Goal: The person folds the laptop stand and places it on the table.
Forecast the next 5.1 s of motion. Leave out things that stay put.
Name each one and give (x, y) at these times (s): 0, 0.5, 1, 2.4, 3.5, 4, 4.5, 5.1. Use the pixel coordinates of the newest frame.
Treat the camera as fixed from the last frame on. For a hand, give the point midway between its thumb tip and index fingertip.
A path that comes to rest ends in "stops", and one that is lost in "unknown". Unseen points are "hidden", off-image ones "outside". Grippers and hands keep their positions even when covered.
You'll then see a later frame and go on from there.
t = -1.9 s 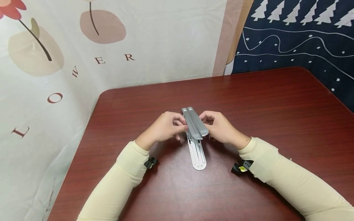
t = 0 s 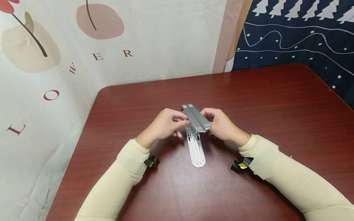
silver folding laptop stand: (195, 131) (195, 133) (195, 136) (195, 137) (195, 138) (194, 139) stops
left hand: (185, 122) (185, 125) (184, 126) (182, 125) (182, 127) (180, 127) (182, 130) (182, 133)

